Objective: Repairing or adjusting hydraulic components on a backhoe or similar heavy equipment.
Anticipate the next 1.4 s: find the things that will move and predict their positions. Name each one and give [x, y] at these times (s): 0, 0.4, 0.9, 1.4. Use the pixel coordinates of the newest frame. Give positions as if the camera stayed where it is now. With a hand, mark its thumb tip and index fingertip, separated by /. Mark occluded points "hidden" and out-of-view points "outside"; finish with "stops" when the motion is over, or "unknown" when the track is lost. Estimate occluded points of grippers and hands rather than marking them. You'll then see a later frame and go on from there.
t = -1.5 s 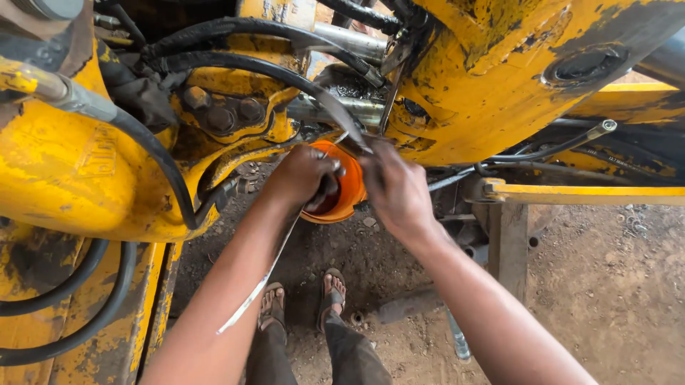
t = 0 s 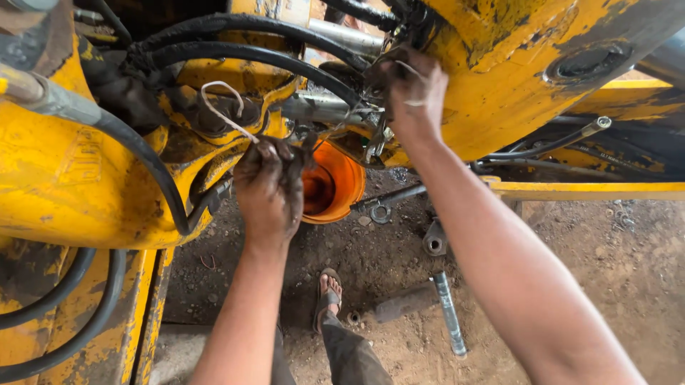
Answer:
white tying strip: [319, 141] [319, 169] [320, 182] [315, 191]
left hand: [272, 146]/[282, 153] [260, 190]/[272, 200] [254, 202]/[270, 206] [248, 212]/[264, 211]
right hand: [391, 62]/[382, 66] [384, 29]/[375, 35] [381, 128]/[377, 137] [383, 154]/[373, 161]

